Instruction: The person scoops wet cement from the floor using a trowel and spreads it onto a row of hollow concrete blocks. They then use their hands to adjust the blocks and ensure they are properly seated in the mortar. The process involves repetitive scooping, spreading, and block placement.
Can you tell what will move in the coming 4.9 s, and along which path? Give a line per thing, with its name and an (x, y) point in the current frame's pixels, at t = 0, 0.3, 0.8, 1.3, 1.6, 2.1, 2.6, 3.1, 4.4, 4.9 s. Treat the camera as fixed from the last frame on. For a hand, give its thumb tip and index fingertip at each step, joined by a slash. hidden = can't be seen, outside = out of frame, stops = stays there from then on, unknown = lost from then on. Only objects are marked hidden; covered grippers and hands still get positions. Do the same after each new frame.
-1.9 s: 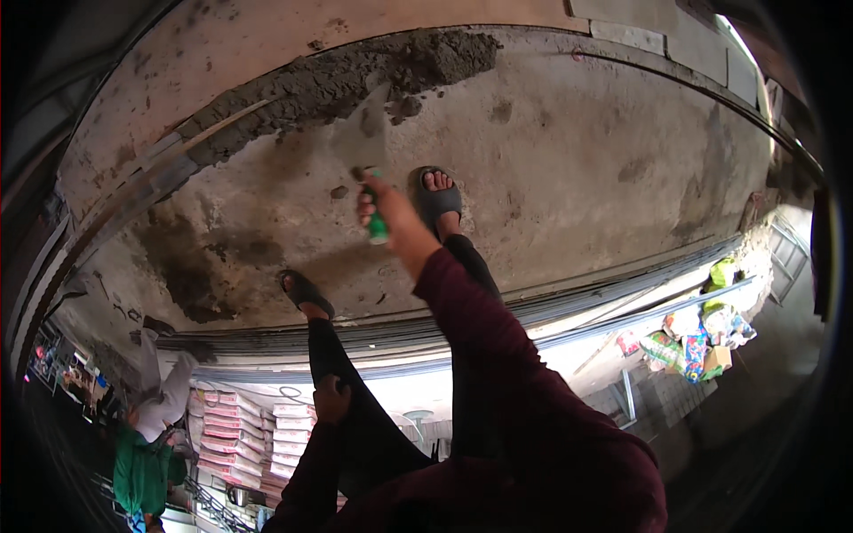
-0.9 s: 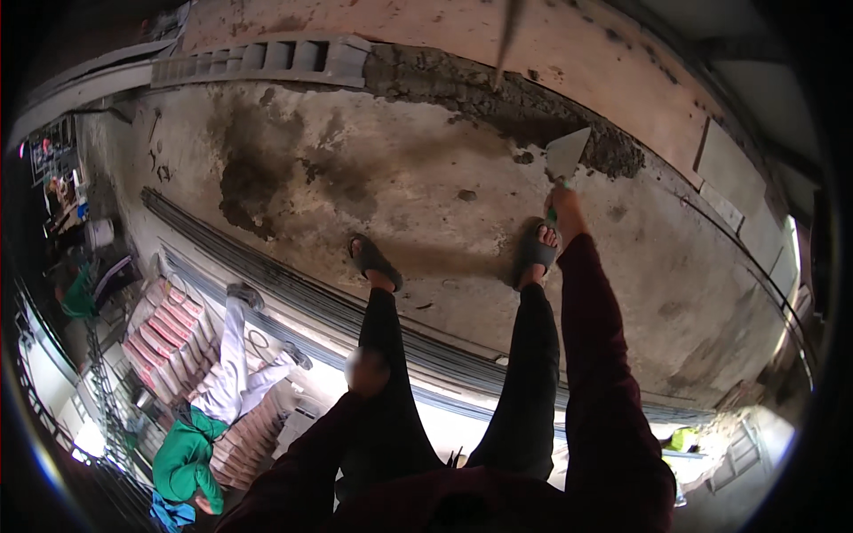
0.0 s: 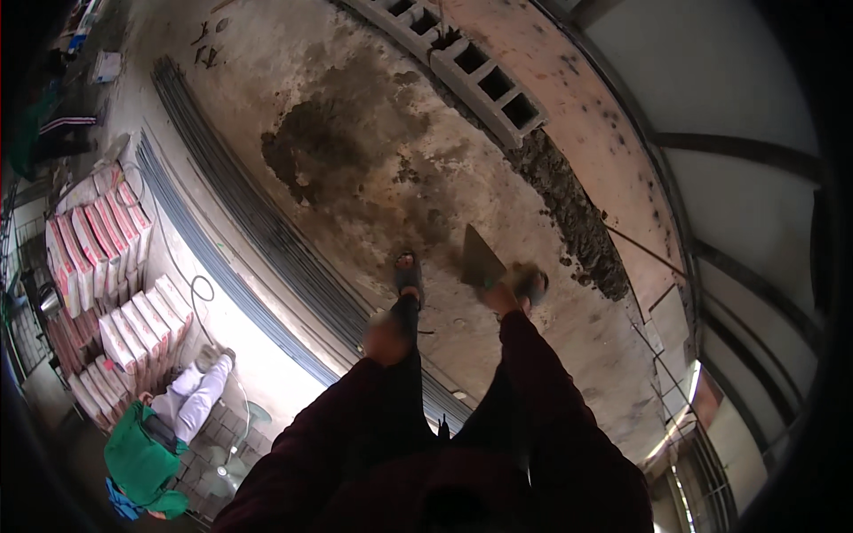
trowel with green handle: (482, 266) (486, 217) (469, 178) stops
hollow concrete block: (492, 85) (492, 85) (492, 85) (476, 94) (480, 99) (479, 100) (480, 99) (480, 100) (492, 94) (490, 93)
left hand: (404, 334)/(396, 326) (425, 297)/(416, 285) (451, 103)/(445, 99) (447, 59)/(430, 68) (452, 67)/(442, 75) (451, 69)/(443, 75) (451, 70)/(438, 78) (450, 70)/(441, 78) (497, 20)/(495, 29) (499, 28)/(497, 38)
right hand: (485, 287)/(488, 287) (494, 254)/(500, 255) (496, 201)/(497, 198) (525, 127)/(533, 141) stops

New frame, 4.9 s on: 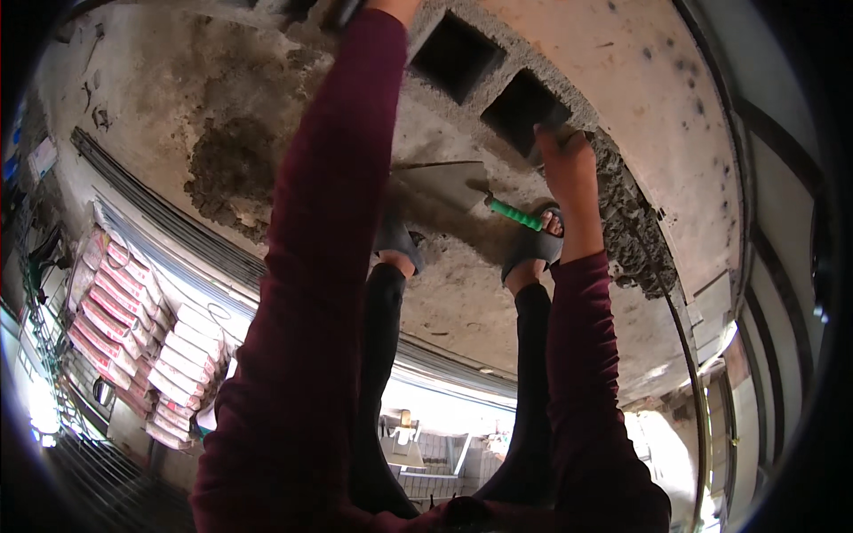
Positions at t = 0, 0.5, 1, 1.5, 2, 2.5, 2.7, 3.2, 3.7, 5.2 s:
left hand: outside (369, 2)/outside (339, 17)/outside (340, 17)/(322, 4) (341, 21)/(324, 6) (348, 34)/(299, 43) (346, 25)/(335, 61) (370, 25)/(348, 49) (341, 117)/(318, 137) outside/(215, 3)
right hand: (537, 129)/(554, 147) (539, 125)/(554, 141) (533, 126)/(553, 138) (535, 125)/(555, 138) (530, 123)/(553, 135) (539, 126)/(548, 134) (533, 126)/(538, 136) (545, 130)/(558, 139) (548, 246)/(568, 222) (313, 4)/(331, 19)

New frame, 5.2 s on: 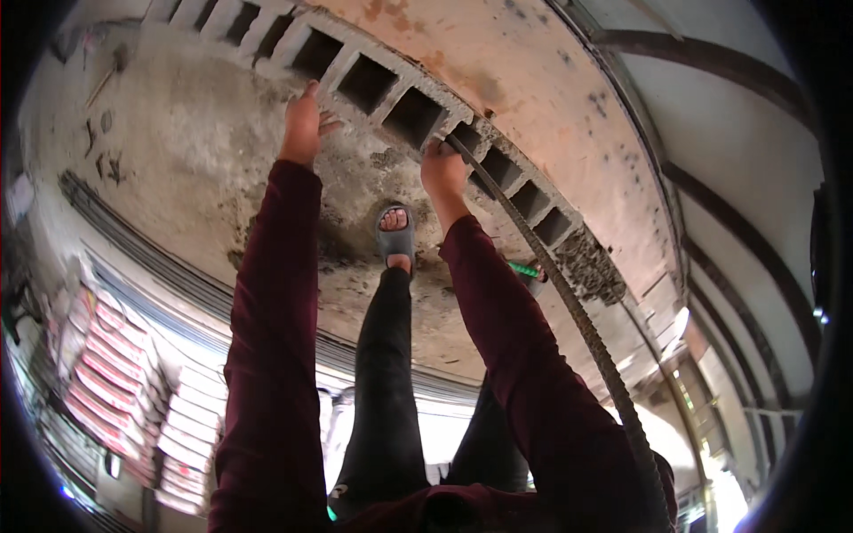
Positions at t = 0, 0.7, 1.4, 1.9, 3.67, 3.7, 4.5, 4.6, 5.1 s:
hollow concrete block: (525, 197) (525, 197) (525, 197) (525, 197) (525, 197) (525, 197) (516, 201) (514, 200) (508, 199)
left hand: (315, 81)/(312, 93) (322, 81)/(323, 94) (332, 76)/(328, 93) (326, 74)/(329, 90) (456, 196)/(452, 174) (454, 196)/(447, 175) (464, 178)/(454, 178) stops
right hand: (433, 140)/(434, 149) (433, 142)/(434, 149) (434, 139)/(437, 144) (434, 136)/(438, 144) (549, 241)/(546, 236) (549, 237)/(545, 233) (545, 216)/(545, 220) (545, 216)/(544, 218) (536, 221)/(536, 224)

